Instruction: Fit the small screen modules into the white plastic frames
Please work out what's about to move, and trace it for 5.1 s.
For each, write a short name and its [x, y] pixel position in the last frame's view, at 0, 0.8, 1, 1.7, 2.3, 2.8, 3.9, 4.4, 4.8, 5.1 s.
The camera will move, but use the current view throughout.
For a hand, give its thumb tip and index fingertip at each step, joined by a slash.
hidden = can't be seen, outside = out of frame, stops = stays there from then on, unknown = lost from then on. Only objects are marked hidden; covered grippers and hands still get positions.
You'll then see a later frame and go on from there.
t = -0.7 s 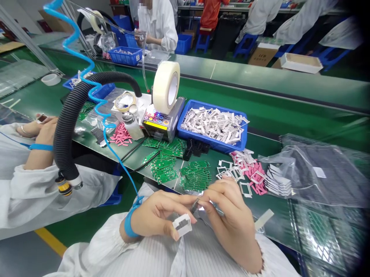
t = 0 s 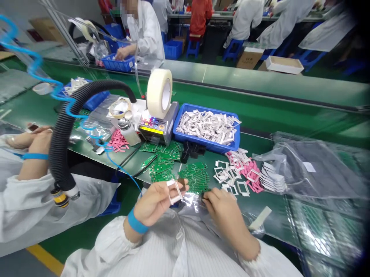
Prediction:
white plastic frame: [174, 192] [155, 226] [165, 237] [179, 231] [166, 207] [169, 200] [180, 195] [180, 203] [172, 202] [181, 197]
small dark screen module: [181, 185] [177, 214] [182, 212] [185, 205] [183, 199] [180, 198] [180, 195] [180, 202] [172, 201] [181, 197]
white backlight sheet: hidden hidden hidden hidden hidden hidden hidden hidden [245, 142] [258, 150]
left hand: [171, 188]/[182, 186] [144, 218]/[172, 224] [155, 244]/[180, 233] [175, 240]/[192, 223] [158, 194]/[179, 202] [162, 200]/[182, 194] [172, 193]/[183, 184] [176, 196]/[181, 192] [165, 199]/[173, 190] [173, 192]/[184, 187]
right hand: [206, 196]/[206, 198] [189, 242]/[178, 203] [191, 209]/[191, 205] [194, 199]/[193, 206] [202, 202]/[200, 191] [188, 201]/[187, 187] [251, 159]/[247, 148] [242, 142]/[244, 138] [241, 141]/[242, 137] [258, 150]/[259, 152]

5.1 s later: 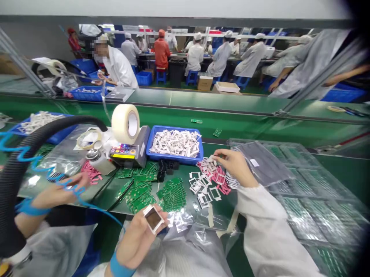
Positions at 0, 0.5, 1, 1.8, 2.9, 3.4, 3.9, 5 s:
white plastic frame: [153, 219] [136, 241] [151, 236] [143, 242] [154, 214] [159, 214] [151, 220] [132, 217]
small dark screen module: [153, 219] [135, 242] [151, 236] [142, 242] hidden hidden hidden hidden
white backlight sheet: [213, 157] [151, 227] [155, 217] [160, 231] [156, 211] [159, 213] [151, 218] [132, 216]
pink connector strip: hidden hidden hidden hidden hidden hidden [225, 188] [139, 220]
left hand: [144, 215]/[156, 206] [125, 237]/[146, 231] [144, 241]/[163, 227] [133, 235]/[157, 232] [155, 218]/[162, 207] [152, 207]/[163, 203] [142, 214]/[157, 211] [123, 220]/[134, 204]
right hand: [213, 157]/[215, 158] [162, 249]/[154, 231] [160, 212]/[152, 215] [165, 232]/[153, 224] [155, 221]/[152, 220] [216, 186]/[212, 185] [225, 188]/[226, 191] [133, 231]/[138, 209]

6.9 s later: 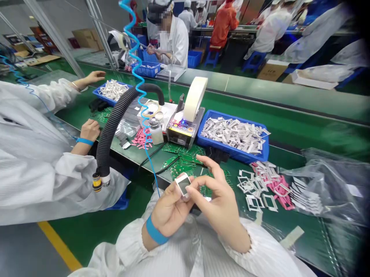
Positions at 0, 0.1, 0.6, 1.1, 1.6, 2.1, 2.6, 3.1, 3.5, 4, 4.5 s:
white plastic frame: [184, 185] [187, 186] [192, 193] [196, 200] [187, 187] [207, 193] hidden hidden hidden hidden hidden
white backlight sheet: hidden hidden hidden [195, 198] [187, 186] [207, 192] hidden hidden hidden hidden hidden
pink connector strip: hidden hidden hidden [199, 207] [189, 194] [209, 203] hidden hidden hidden hidden hidden
green circuit board: hidden hidden hidden hidden hidden [228, 183] [199, 183] [220, 175] [287, 124] [297, 129] [319, 139]
white plastic frame: hidden hidden hidden hidden hidden hidden hidden hidden hidden [266, 131] [217, 206]
left hand: [181, 185]/[185, 177] [184, 186]/[186, 177] [186, 187]/[188, 183] [191, 191]/[195, 182] [184, 179]/[188, 179] [203, 184]/[208, 183] [192, 184]/[199, 187] [210, 184]/[211, 168] [196, 184]/[194, 180] [200, 186]/[199, 183] [218, 198]/[223, 194]
right hand: [189, 184]/[190, 191] [193, 182]/[194, 188] [188, 193]/[180, 178] [213, 195]/[209, 185] [220, 170]/[221, 175] [238, 191]/[232, 187] [210, 207]/[200, 198] [215, 189]/[218, 182] [289, 124]/[292, 123] [269, 126]/[271, 127] [215, 195]/[214, 201]

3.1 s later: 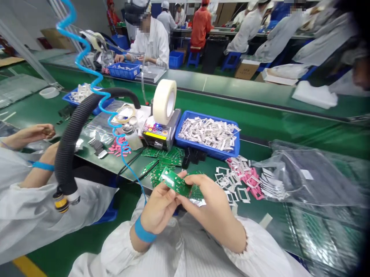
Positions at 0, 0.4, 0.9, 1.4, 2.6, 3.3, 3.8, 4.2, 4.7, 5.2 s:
green circuit board: [175, 182] [251, 121] [256, 126] [266, 136] [266, 136] hidden hidden hidden hidden hidden
white plastic frame: hidden hidden [236, 128] [188, 208] hidden [143, 265] [176, 257] [180, 249] [178, 227] [173, 209]
small dark screen module: hidden hidden hidden hidden hidden [163, 227] [190, 222] [191, 217] [191, 208] [183, 196]
left hand: [175, 190]/[180, 172] [169, 189]/[169, 184] [174, 190]/[174, 186] [187, 201]/[195, 195] [74, 206]/[73, 203] [137, 266]/[161, 246] [170, 264]/[192, 242] [180, 256]/[194, 235] [176, 221]/[185, 213] [170, 204]/[179, 198]
right hand: [181, 193]/[183, 186] [254, 121]/[256, 120] [238, 124]/[240, 124] [186, 198]/[186, 204] [67, 214]/[70, 213] [165, 225]/[161, 222] [199, 210]/[197, 217] [200, 206]/[199, 215] [207, 221]/[204, 227] [207, 200]/[207, 199]

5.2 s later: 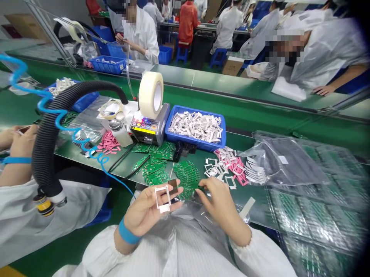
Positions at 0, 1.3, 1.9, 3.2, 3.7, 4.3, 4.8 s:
white plastic frame: [163, 199] [161, 230] [172, 217] [167, 196] [173, 200] [170, 185] [166, 181]
small dark screen module: [173, 186] [171, 200] [179, 194] [176, 195] [173, 200] [171, 184] [166, 180]
left hand: [161, 194]/[170, 188] [153, 240]/[172, 216] [169, 219]/[182, 206] [162, 192]/[174, 183] [169, 195]/[184, 188] [172, 194]/[164, 185] [160, 176]/[167, 170]
right hand: [198, 188]/[198, 188] [178, 190]/[178, 196] [184, 189]/[184, 196] [179, 201]/[181, 188] [180, 205]/[177, 191] [175, 190]/[180, 182] [206, 167]/[209, 163]

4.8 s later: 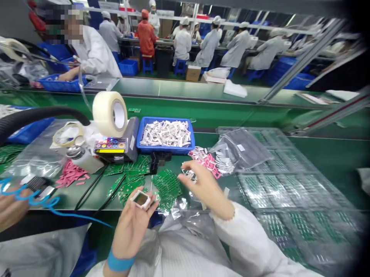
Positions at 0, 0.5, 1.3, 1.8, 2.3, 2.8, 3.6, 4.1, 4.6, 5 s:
white plastic frame: [141, 200] [149, 206] [150, 227] [145, 233] [142, 230] [142, 239] [147, 242] [156, 231] [152, 225] [147, 222]
small dark screen module: [141, 199] [149, 206] [150, 226] [145, 231] [142, 229] [142, 237] hidden hidden hidden hidden
white backlight sheet: hidden [210, 150] [146, 200] [146, 205] [155, 210] [161, 224] [149, 231] [156, 229] [152, 224] [147, 222]
left hand: [134, 197]/[141, 188] [141, 204]/[150, 195] [139, 235]/[151, 209] [135, 232]/[150, 213] [132, 225]/[151, 215] [132, 230]/[155, 225] [150, 225]/[160, 229] [153, 217]/[167, 216] [146, 214]/[161, 208] [140, 216]/[158, 205]
right hand: [178, 173]/[181, 168] [209, 146]/[209, 147] [147, 192]/[159, 198] [149, 206]/[143, 209] [180, 197]/[182, 199] [169, 222]/[155, 216] [155, 252]/[141, 253] [210, 152]/[209, 151] [210, 149]/[211, 149] [160, 198]/[164, 205]

